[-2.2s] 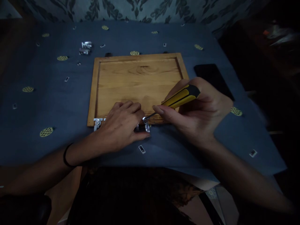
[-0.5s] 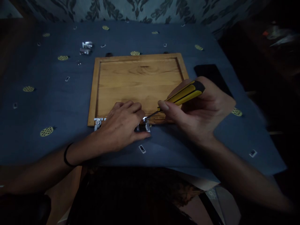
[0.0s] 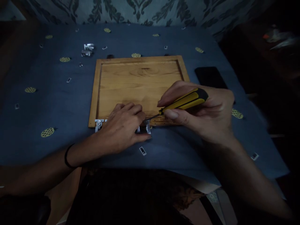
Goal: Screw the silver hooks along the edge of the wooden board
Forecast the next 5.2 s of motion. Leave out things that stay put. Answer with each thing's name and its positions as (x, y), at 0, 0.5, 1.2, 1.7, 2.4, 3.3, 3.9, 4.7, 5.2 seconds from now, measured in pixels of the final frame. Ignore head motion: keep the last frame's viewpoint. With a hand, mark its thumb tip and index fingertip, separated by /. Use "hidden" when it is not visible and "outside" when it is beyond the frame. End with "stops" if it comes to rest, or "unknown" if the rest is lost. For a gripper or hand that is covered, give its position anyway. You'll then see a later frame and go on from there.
yellow and black screwdriver: (182, 103) (179, 102) (192, 94) (184, 98) (181, 101) (187, 95) (178, 100) (178, 100) (173, 100)
left hand: (148, 134)/(144, 121) (148, 134)/(143, 121) (148, 133)/(144, 121) (148, 134)/(143, 122) (149, 135)/(144, 121) (148, 135)/(143, 123) (148, 135)/(143, 122) (78, 89)/(82, 90) (62, 86)/(66, 88)
right hand: (154, 112)/(164, 116) (152, 111)/(161, 113) (165, 94)/(172, 111) (158, 100)/(167, 116) (154, 110)/(164, 113) (164, 96)/(172, 114) (157, 101)/(165, 113) (157, 102)/(165, 115) (153, 100)/(163, 111)

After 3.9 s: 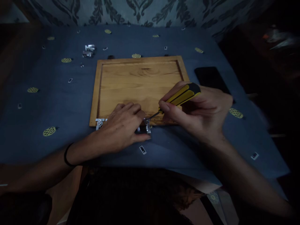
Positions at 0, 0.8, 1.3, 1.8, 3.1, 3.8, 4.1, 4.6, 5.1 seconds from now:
yellow and black screwdriver: (177, 99) (176, 99) (172, 99) (171, 101) (175, 100) stops
small silver screw: (82, 66) (82, 66) (82, 66) (82, 66) hidden (85, 75) (83, 73) (100, 69) (150, 117)
left hand: (148, 134)/(143, 122) (79, 89)/(83, 89) (64, 86)/(68, 88) (78, 68)/(73, 64) unknown
right hand: (156, 101)/(164, 112) (156, 102)/(164, 114) (152, 99)/(163, 110) (159, 96)/(169, 115) (164, 93)/(163, 105) (165, 93)/(165, 108) (164, 97)/(164, 108) (157, 101)/(165, 112) (157, 105)/(166, 113)

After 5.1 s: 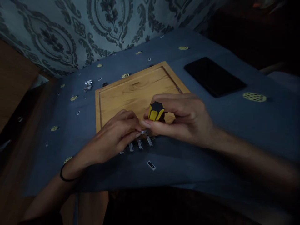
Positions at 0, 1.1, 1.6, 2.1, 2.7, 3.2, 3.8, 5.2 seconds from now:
yellow and black screwdriver: (155, 114) (149, 114) (147, 114) (149, 114) (154, 113) (155, 113) (155, 113) (166, 113)
right hand: (137, 123)/(153, 127) (141, 117)/(161, 127) (138, 119)/(159, 125) (137, 118)/(164, 126) (139, 119)/(154, 126) (140, 119)/(152, 126) (140, 119)/(152, 126) (141, 122)/(154, 131)

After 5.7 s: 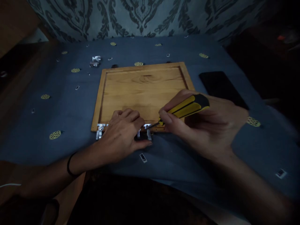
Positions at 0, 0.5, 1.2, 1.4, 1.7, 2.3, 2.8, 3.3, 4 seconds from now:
yellow and black screwdriver: (182, 109) (181, 110) (171, 102) (169, 102) (170, 104) (191, 93) (184, 105) (179, 107) (169, 100)
right hand: (150, 114)/(167, 124) (148, 117)/(166, 124) (151, 113)/(151, 106) (152, 113)/(153, 108) (146, 119)/(157, 107) (195, 83)/(185, 95) (181, 102)/(179, 101) (171, 108)/(179, 98) (160, 95)/(166, 102)

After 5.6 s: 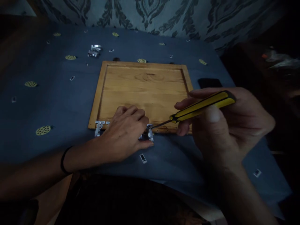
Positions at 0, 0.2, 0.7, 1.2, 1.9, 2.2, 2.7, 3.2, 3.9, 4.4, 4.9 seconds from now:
yellow and black screwdriver: (197, 109) (191, 108) (185, 108) (190, 108) (195, 109) (197, 108) (201, 105) (209, 102) (199, 105) (191, 111) (204, 112)
right hand: (195, 110)/(196, 95) (176, 110)/(189, 104) (177, 112)/(175, 105) unknown

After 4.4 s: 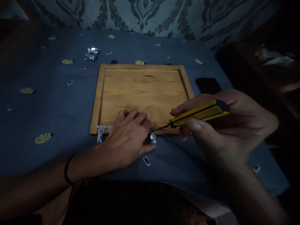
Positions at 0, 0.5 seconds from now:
yellow and black screwdriver: (195, 115) (207, 115)
right hand: (175, 123)/(193, 116) (198, 116)/(212, 110)

